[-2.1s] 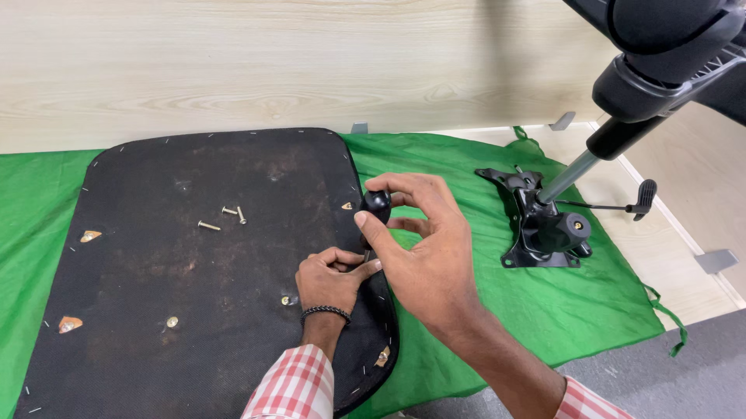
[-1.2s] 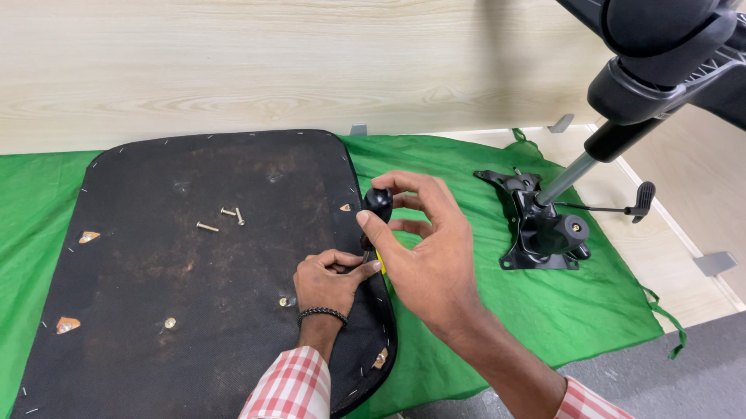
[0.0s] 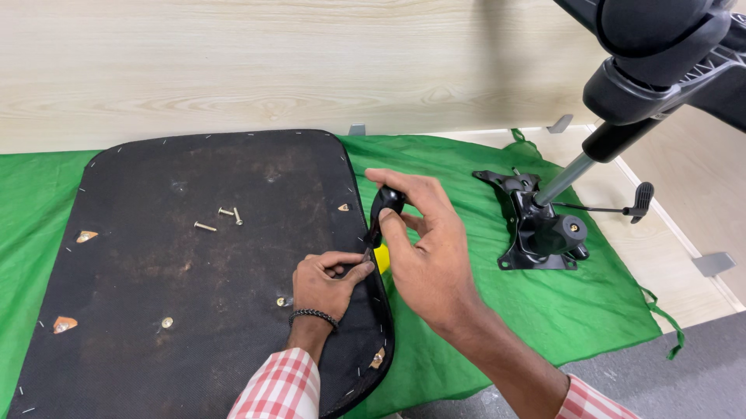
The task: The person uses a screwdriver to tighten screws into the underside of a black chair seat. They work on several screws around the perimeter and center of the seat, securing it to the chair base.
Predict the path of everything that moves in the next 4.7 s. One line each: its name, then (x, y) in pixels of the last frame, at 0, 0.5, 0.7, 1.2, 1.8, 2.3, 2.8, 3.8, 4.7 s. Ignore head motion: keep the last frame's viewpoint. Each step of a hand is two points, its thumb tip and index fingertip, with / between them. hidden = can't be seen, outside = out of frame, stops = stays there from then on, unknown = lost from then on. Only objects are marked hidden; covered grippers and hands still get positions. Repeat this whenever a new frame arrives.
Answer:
left hand: (371, 269)/(360, 256) (372, 269)/(356, 264) (372, 268)/(358, 264) (378, 272)/(363, 262) (375, 270)/(361, 265) stops
right hand: (386, 213)/(371, 174) (371, 218)/(367, 176) (372, 217)/(365, 177) (377, 209)/(366, 176) (376, 207)/(369, 170) (379, 208)/(373, 169) (368, 212)/(363, 181) (371, 216)/(373, 182) (366, 212)/(368, 172)

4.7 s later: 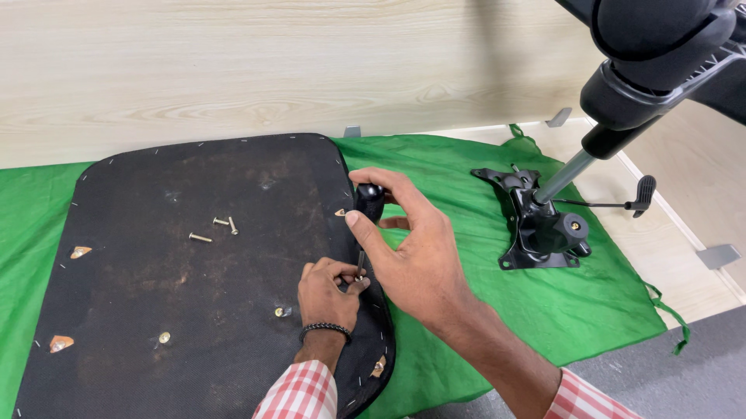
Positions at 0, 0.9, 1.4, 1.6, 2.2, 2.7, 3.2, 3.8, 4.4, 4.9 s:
black-handled screwdriver: (367, 216) (371, 227) (363, 237) (369, 229) (372, 239) (374, 241) (379, 242) (383, 250) stops
right hand: (357, 219)/(357, 179) (358, 231)/(387, 218) (347, 248)/(374, 215) (352, 233)/(379, 217) (371, 265)/(381, 231) (369, 257)/(383, 231) (367, 254)/(390, 240) (383, 257)/(412, 259) (376, 259)/(391, 245) (400, 266)/(385, 244)

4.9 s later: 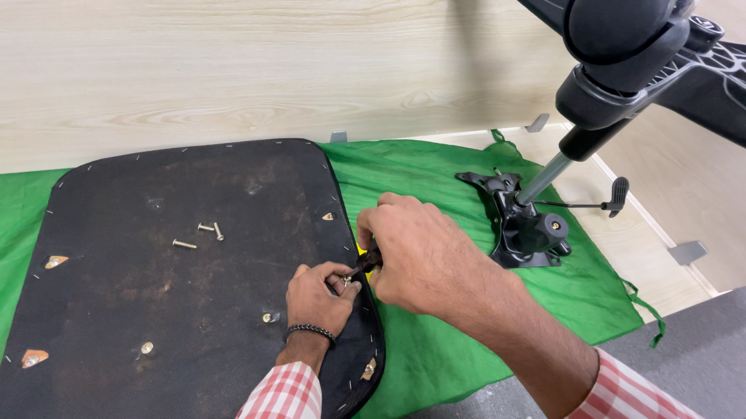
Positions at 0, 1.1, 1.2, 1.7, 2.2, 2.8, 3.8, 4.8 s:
black-handled screwdriver: (371, 258) (370, 250) (375, 248) (399, 250) (385, 269) (385, 284) (427, 318) (414, 351)
short silver screw: (346, 280) (339, 277) (334, 278) (317, 258) (302, 246) stops
left hand: (356, 288)/(350, 277) (350, 277)/(343, 274) (347, 277)/(342, 270) (325, 281)/(317, 266) (356, 317)/(342, 271) (373, 340)/(339, 270) (370, 362)/(357, 314) (366, 357)/(362, 347)
right hand: (390, 269)/(374, 248) (378, 273)/(377, 240) (375, 262)/(378, 230) (395, 260)/(406, 242) (377, 281)/(392, 264) (375, 289)/(399, 278) (426, 321)/(444, 308) (407, 359)/(431, 340)

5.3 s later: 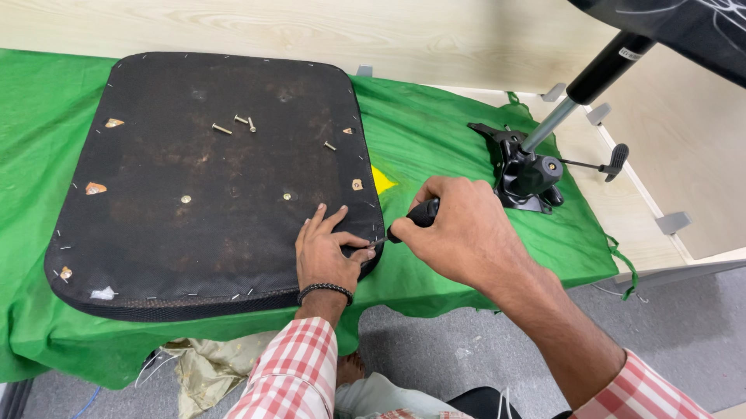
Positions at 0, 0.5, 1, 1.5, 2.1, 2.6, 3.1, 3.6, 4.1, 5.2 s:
black-handled screwdriver: (414, 221) (414, 223) (410, 219) (406, 214) (397, 210) (395, 215) (397, 214) (387, 203) (392, 228) (396, 220)
right hand: (403, 228)/(427, 219) (403, 232)/(426, 223) (402, 192)/(441, 242) (399, 203)/(437, 236) (395, 224)/(422, 219) (428, 223)/(406, 214) (387, 205)/(430, 236) (383, 217)/(410, 228) (375, 217)/(443, 241) (400, 229)/(417, 219)

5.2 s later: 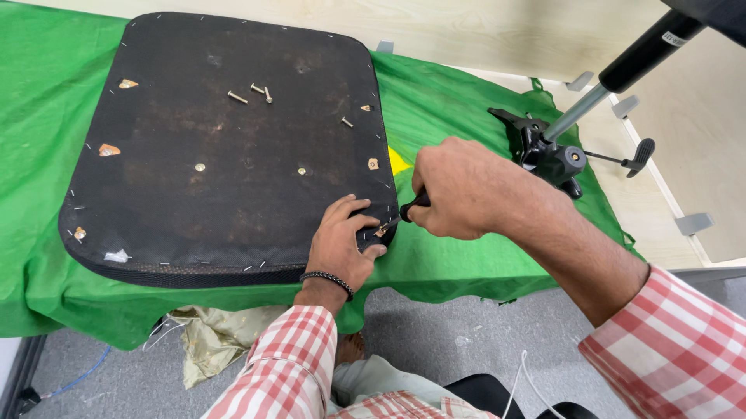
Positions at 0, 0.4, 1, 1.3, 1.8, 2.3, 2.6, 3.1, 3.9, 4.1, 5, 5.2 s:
black-handled screwdriver: (413, 207) (409, 216) (424, 217) (421, 216) (420, 205) (417, 196) (419, 202) (430, 192) (422, 198) (420, 195) (418, 208) (416, 200)
left hand: (381, 252)/(375, 227) (386, 238)/(380, 229) (383, 238)/(377, 232) (383, 236)/(378, 230) (391, 241)/(376, 233) (387, 236)/(377, 234) (389, 239)/(374, 237) (392, 244)/(382, 233) (383, 242)/(374, 231) stops
right hand: (417, 216)/(434, 208) (441, 224)/(429, 217) (416, 200)/(446, 203) (421, 200)/(453, 204) (418, 224)/(417, 198) (407, 201)/(446, 189) (414, 211)/(424, 181) (415, 197)/(435, 168) (413, 197)/(439, 191) (410, 197)/(431, 168) (413, 203)/(438, 207) (401, 202)/(417, 165)

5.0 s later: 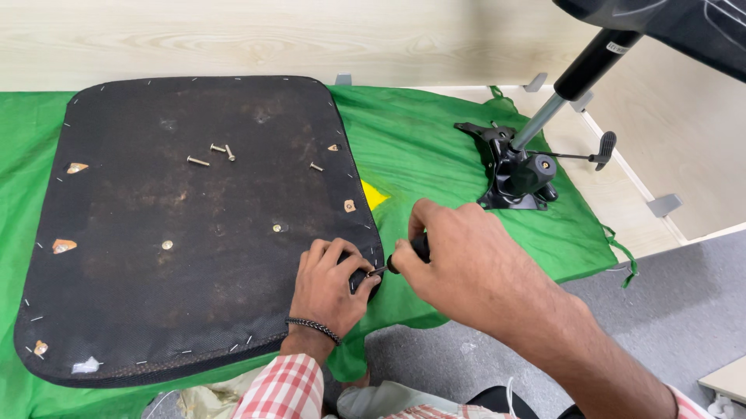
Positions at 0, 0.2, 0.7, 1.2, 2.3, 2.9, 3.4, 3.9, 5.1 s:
right hand: (404, 252)/(429, 249) (392, 260)/(403, 214) (391, 257)/(401, 208) (387, 250)/(403, 202) (396, 225)/(432, 223) (403, 229)/(428, 230) (402, 241)/(428, 227) (397, 248)/(420, 210) (409, 230)/(432, 230)

